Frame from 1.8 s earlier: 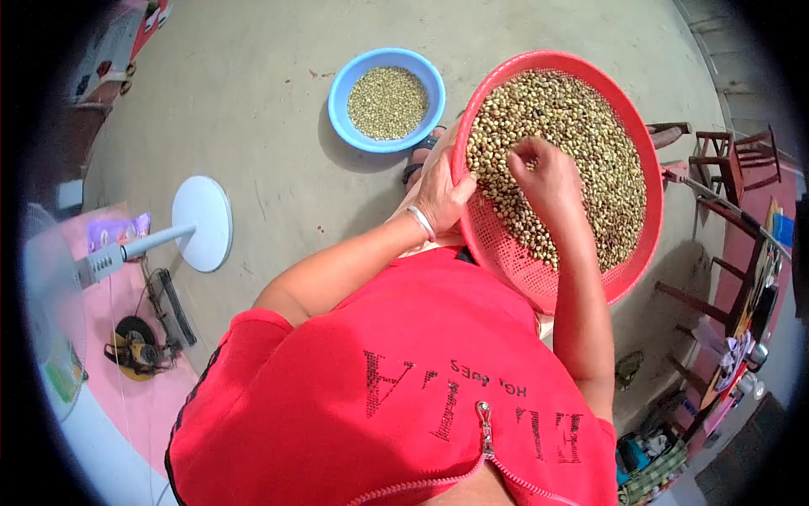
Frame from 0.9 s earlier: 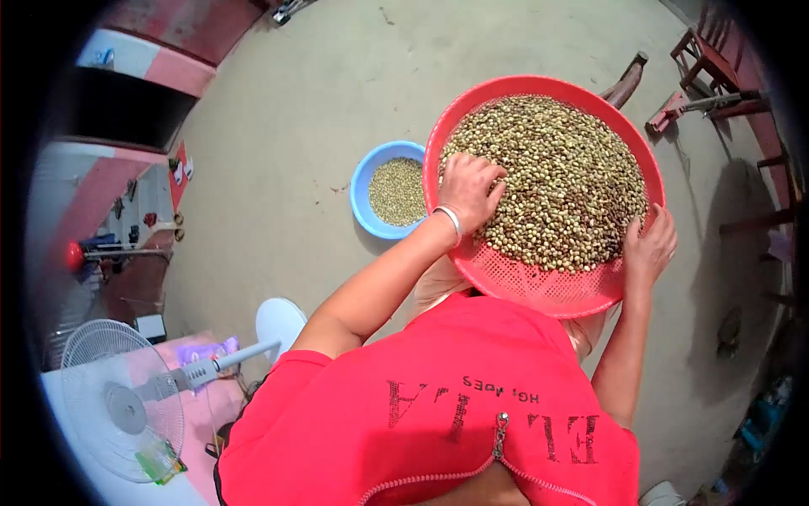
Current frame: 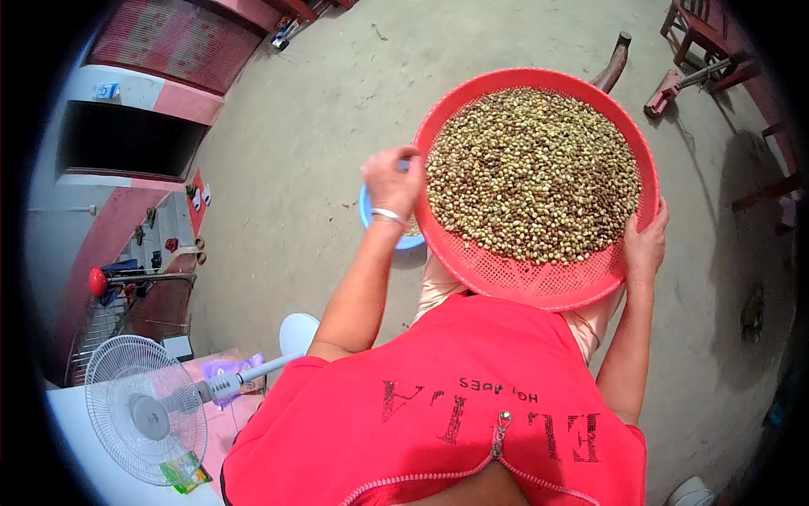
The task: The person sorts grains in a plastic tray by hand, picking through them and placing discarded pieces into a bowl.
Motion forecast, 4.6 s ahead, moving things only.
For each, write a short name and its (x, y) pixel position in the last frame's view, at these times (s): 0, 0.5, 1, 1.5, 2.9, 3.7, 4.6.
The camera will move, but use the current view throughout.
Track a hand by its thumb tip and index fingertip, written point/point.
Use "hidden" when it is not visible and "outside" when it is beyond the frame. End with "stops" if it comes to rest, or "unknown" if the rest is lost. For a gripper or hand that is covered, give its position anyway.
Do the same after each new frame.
left hand: (414, 162)/(413, 159) (499, 181)/(495, 174) (496, 178)/(494, 175) (382, 160)/(377, 157) (421, 166)/(417, 162) (487, 144)/(487, 138) (492, 162)/(489, 159)

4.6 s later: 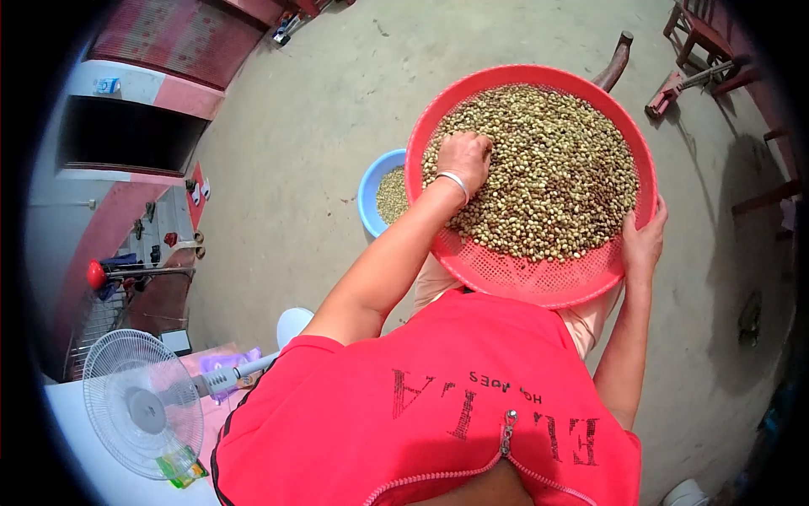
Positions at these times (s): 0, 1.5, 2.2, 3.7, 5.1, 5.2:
left hand: (488, 157)/(485, 154) (501, 162)/(503, 155) (418, 167)/(415, 161) (487, 156)/(485, 154) (486, 159)/(489, 148) (490, 157)/(493, 147)

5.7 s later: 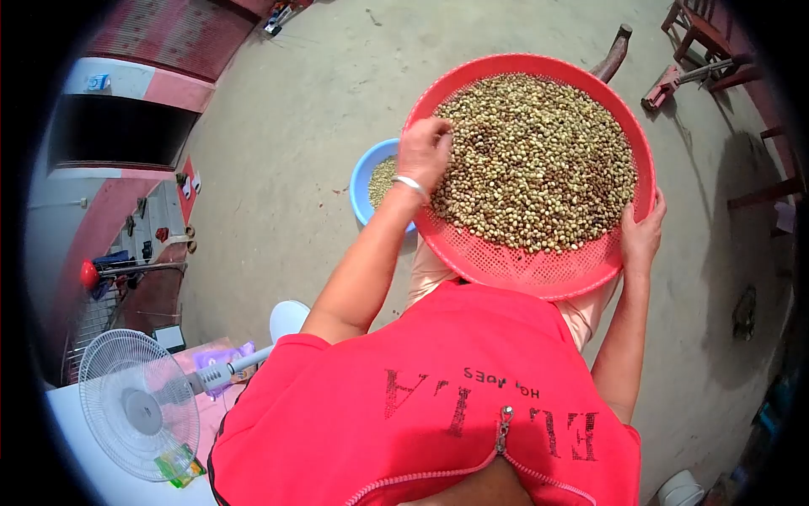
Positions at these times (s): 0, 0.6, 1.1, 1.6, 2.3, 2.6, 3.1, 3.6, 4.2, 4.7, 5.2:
left hand: (450, 136)/(449, 129) (483, 167)/(483, 159) (488, 164)/(489, 147) (468, 160)/(473, 154) (486, 172)/(491, 164) (463, 160)/(463, 148) (465, 165)/(466, 155) (486, 166)/(485, 157) (435, 152)/(431, 143) (473, 167)/(474, 158) (484, 161)/(485, 153)

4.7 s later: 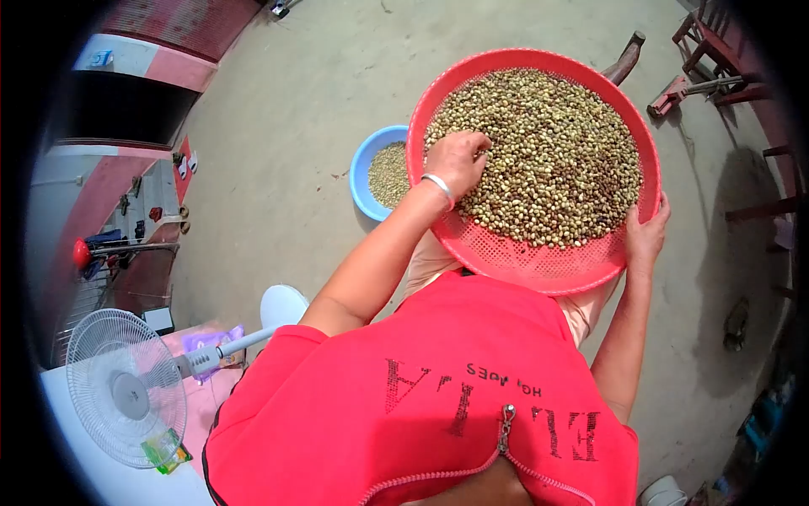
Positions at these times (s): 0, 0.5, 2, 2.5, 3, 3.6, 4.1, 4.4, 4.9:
left hand: (484, 157)/(484, 148) (494, 152)/(495, 144) (493, 151)/(492, 142) (482, 156)/(479, 140) (454, 164)/(457, 155) (487, 167)/(491, 157) (432, 157)/(432, 147) (502, 151)/(499, 141) (505, 153)/(507, 147)

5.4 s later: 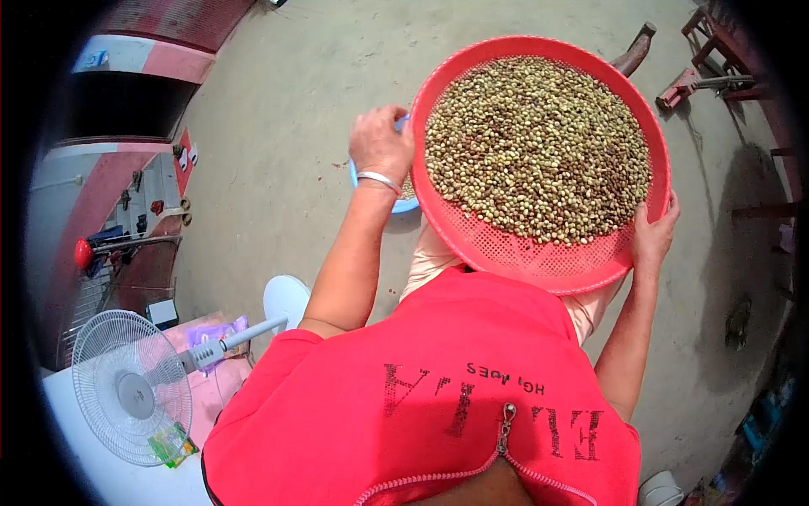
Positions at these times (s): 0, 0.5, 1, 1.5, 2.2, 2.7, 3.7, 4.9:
left hand: (410, 125)/(407, 120) (512, 143)/(511, 136) (441, 128)/(441, 121) (472, 144)/(472, 137) (485, 139)/(487, 128) (480, 149)/(480, 129) (492, 138)/(492, 129) (483, 142)/(482, 135)

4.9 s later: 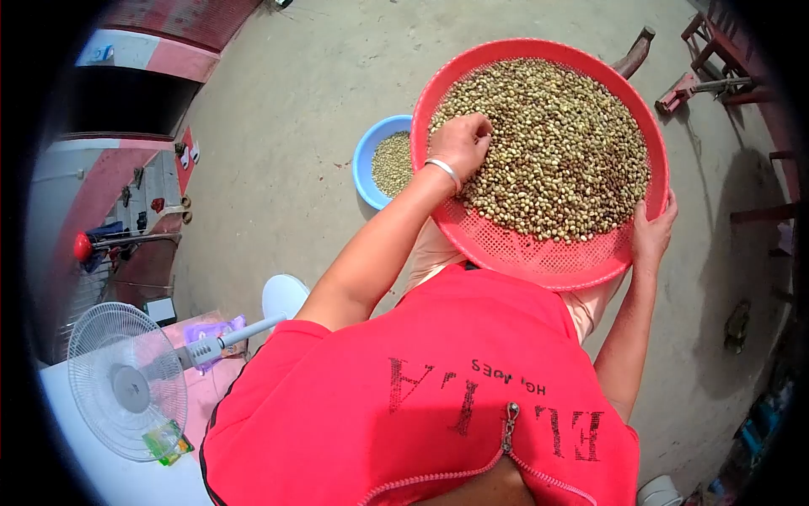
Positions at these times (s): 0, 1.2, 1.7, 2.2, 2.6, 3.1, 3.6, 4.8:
left hand: (486, 139)/(485, 132) (500, 134)/(497, 127) (455, 147)/(451, 137) (525, 201)/(527, 191) (453, 152)/(452, 141) (507, 197)/(507, 188) (510, 197)/(510, 188) (392, 135)/(388, 125)

